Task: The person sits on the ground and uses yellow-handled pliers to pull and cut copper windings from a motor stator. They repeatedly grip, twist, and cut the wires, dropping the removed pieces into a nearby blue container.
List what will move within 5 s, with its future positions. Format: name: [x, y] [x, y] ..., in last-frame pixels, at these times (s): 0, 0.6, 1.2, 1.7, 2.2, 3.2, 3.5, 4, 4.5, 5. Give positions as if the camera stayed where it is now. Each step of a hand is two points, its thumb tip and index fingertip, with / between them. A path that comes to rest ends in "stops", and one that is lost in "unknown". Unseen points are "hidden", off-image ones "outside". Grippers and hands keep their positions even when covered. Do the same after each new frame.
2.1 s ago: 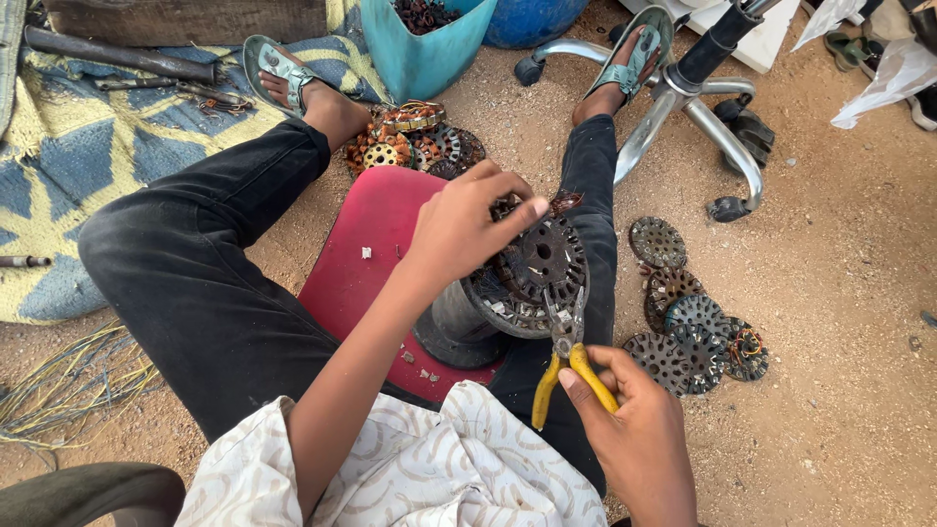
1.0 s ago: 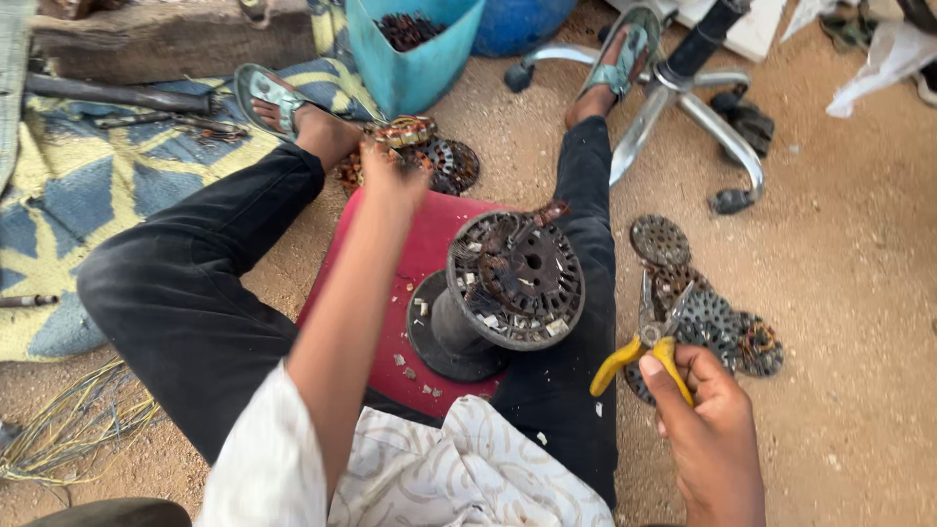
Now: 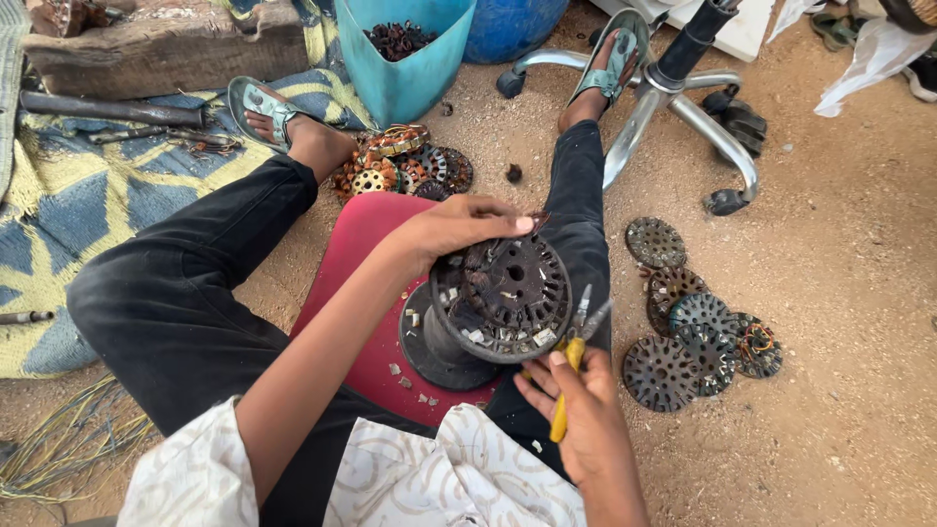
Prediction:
yellow-handled pliers: [575, 343] [573, 241] [611, 355] [580, 360] [545, 340] [546, 346] [559, 345] [563, 324] stops
dark motor stator with burnt windings: [512, 275] [459, 261] [502, 272] [517, 285] [505, 282] [509, 277] [508, 277] [505, 276] [515, 286] [509, 282]
dark grey spool-shaped stand: [476, 315] [456, 305] [458, 324] stops
left hand: [524, 224]/[521, 227] [419, 236]/[418, 232] [496, 262]/[493, 196] [520, 237]/[524, 220] [518, 216]/[511, 211] [517, 221]/[511, 210] [524, 219]/[514, 208] [523, 222]/[515, 211] [576, 307]/[579, 279] [577, 290]/[577, 260]
right hand: [557, 354]/[558, 344] [548, 265]/[557, 253] [615, 380]/[626, 361] [597, 381]/[596, 365] [534, 363]/[545, 367] [569, 390]/[543, 359] [577, 374]/[561, 372] [585, 345]/[552, 352] [593, 346]/[586, 349] [557, 352]/[581, 325]

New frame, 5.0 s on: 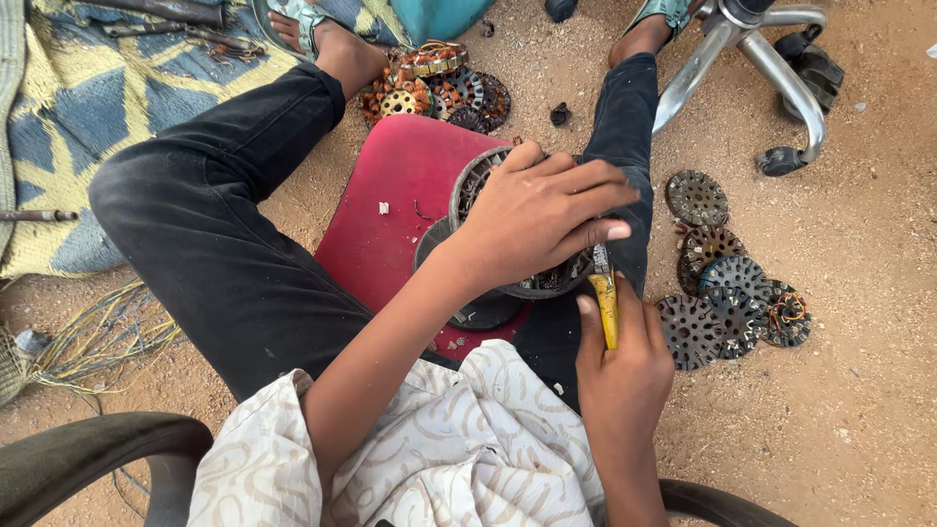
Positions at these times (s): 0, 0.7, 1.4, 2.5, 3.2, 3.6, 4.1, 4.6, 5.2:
yellow-handled pliers: [602, 274] [601, 270] [605, 279] [620, 293] [607, 274] [605, 262] [611, 260] [597, 267] [602, 267]
left hand: [622, 236]/[625, 204] [588, 232]/[605, 209] [594, 232]/[588, 214] [586, 225]/[595, 224] [575, 207]/[621, 170] [565, 205]/[611, 170] [567, 207]/[598, 182] [577, 217]/[598, 206] [582, 219]/[591, 210]
right hand: [587, 300]/[617, 275] [615, 298]/[583, 303] [584, 309]/[582, 334] [605, 326]/[618, 329] [591, 303]/[612, 302] [589, 287]/[611, 281] [595, 284]/[591, 306] [607, 293]/[585, 296] [573, 309]/[625, 272]

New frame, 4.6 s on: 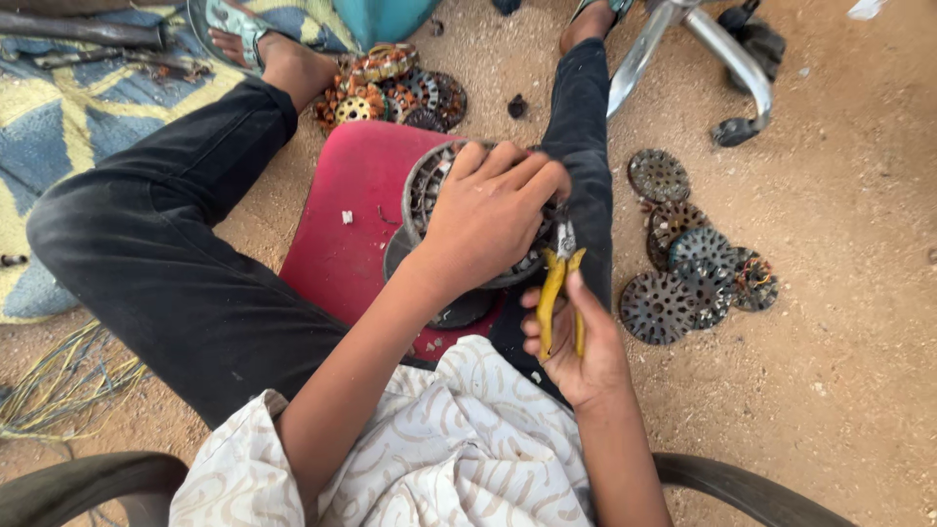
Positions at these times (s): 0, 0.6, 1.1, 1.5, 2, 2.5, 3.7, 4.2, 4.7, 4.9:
yellow-handled pliers: [564, 253] [569, 252] [576, 238] [570, 253] [560, 283] [558, 282] [551, 287] [534, 279] [558, 275] [555, 275]
left hand: [537, 206]/[555, 193] [541, 207]/[549, 198] [544, 200]/[552, 180] [545, 206]/[549, 193] [533, 224]/[541, 216] [531, 224]/[534, 219] [518, 226]/[522, 211] [517, 212]/[520, 202] [526, 213]/[528, 202] [529, 212]/[530, 205]
right hand: [576, 277]/[555, 283] [546, 297]/[591, 255] [567, 255]/[599, 241] [550, 299]/[559, 273] [543, 341]/[545, 303] [562, 327]/[549, 300] [566, 301]/[536, 318] [523, 323]/[524, 300] [546, 313]/[580, 274] [541, 296]/[577, 277]

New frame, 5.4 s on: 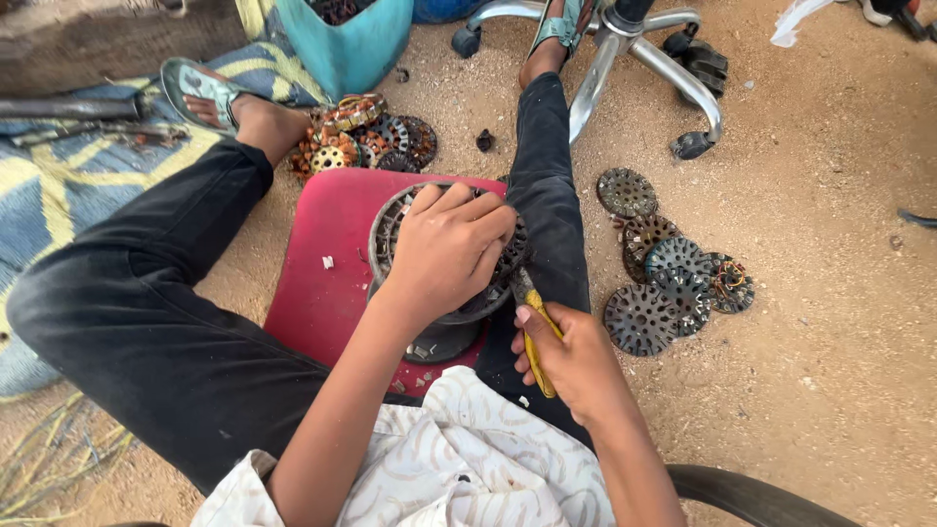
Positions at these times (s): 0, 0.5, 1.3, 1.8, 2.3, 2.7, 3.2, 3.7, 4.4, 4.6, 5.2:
yellow-handled pliers: [531, 302] [554, 324] [579, 298] [565, 288] [550, 286] [536, 300] [557, 302] [547, 305] [577, 311] [589, 314] [588, 306]
dark motor stator with burnt windings: [477, 249] [463, 245] [488, 240] [497, 231] [497, 231] [497, 231] [497, 231] [497, 231] [513, 233] [508, 228] [472, 231]
frayed dark copper wire bundle: hidden [529, 273] [573, 235] [568, 220] [547, 192] [501, 161] [289, 120] outside hidden hidden hidden
left hand: [500, 239]/[498, 235] [477, 237]/[477, 237] [517, 228]/[531, 205] [558, 135]/[580, 166] [616, 180]/[569, 205] [552, 134]/[533, 173] [251, 124]/[251, 105] outside [520, 181]/[490, 151] [534, 257]/[526, 181] [459, 285]/[434, 228]
right hand: [519, 311]/[513, 333] [571, 329]/[554, 356] [573, 317]/[554, 317] [553, 313]/[533, 309] [536, 317]/[521, 306] [527, 332]/[513, 321] [552, 326]/[535, 315] [540, 328]/[524, 318] [599, 349]/[601, 324] [618, 350]/[615, 325] [612, 344]/[610, 319]

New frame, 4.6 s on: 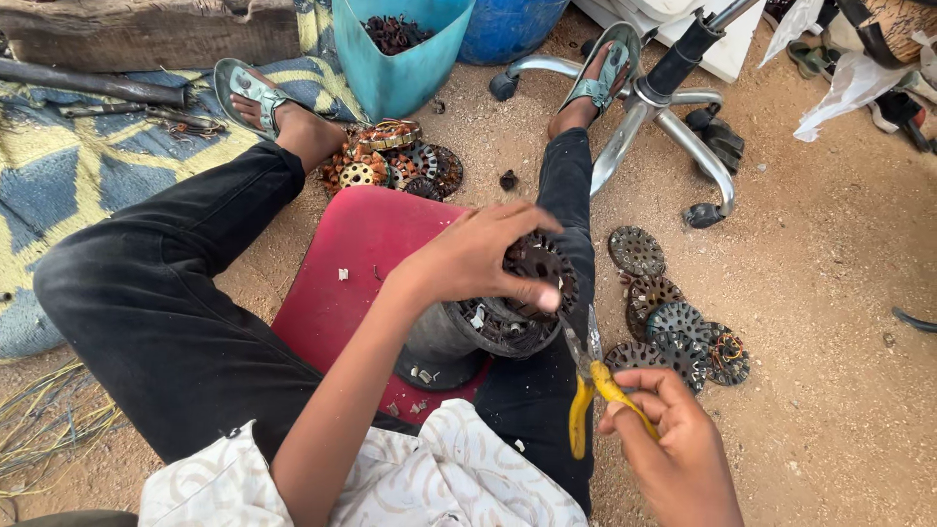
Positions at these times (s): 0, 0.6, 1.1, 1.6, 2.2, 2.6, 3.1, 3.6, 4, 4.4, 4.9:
yellow-handled pliers: [591, 366] [592, 358] [560, 343] [580, 320] [563, 317] [549, 305] [543, 305] [541, 316] [614, 336] [562, 330] [547, 330]
dark motor stator with burnt windings: [534, 274] [501, 271] [458, 263] [490, 271] [487, 265] [484, 259] [494, 269] [494, 272] [496, 275] [517, 279] [517, 279]
short dark copper wire bundle: hidden hidden hidden hidden hidden hidden hidden hidden [628, 293] [546, 281] hidden
left hand: [549, 303]/[551, 229] [474, 319]/[459, 260] [443, 233]/[389, 238] [469, 245]/[477, 208] [463, 231]/[468, 196] [497, 201]/[476, 203] [544, 265]/[527, 231] [539, 228]/[520, 217] [552, 231]/[557, 175] [567, 326]/[560, 265] [368, 93]/[289, 23]
right hand: [616, 406]/[615, 381] [611, 400]/[612, 374] [583, 371]/[582, 352] [604, 344]/[600, 332] [576, 344]/[579, 339] [566, 327]/[575, 328] [555, 328]/[563, 326] [530, 343]/[525, 328] [579, 344]/[593, 339] [545, 341]/[543, 333] [530, 342]/[526, 335]

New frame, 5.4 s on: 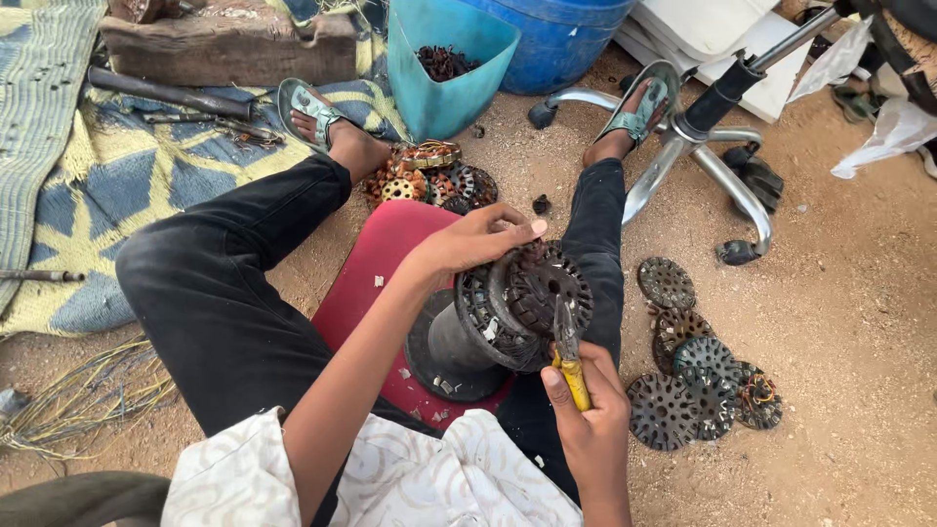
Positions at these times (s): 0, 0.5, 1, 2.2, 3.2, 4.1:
yellow-handled pliers: [567, 353] [624, 341] [646, 276] [650, 305] [566, 356] [565, 366]
dark motor stator with burnt windings: [549, 288] [549, 290] [532, 268] [527, 276] [538, 287] [522, 288]
left hand: [537, 228]/[526, 235] [500, 239]/[508, 251] [448, 267]/[459, 267] [535, 335]/[553, 225] [528, 340]/[553, 235] [555, 296]/[548, 280]
right hand: [547, 368]/[553, 360] [603, 367]/[593, 361] [617, 282]/[615, 276] [632, 322]/[636, 323] [566, 375]/[578, 363] [556, 387]/[540, 383]

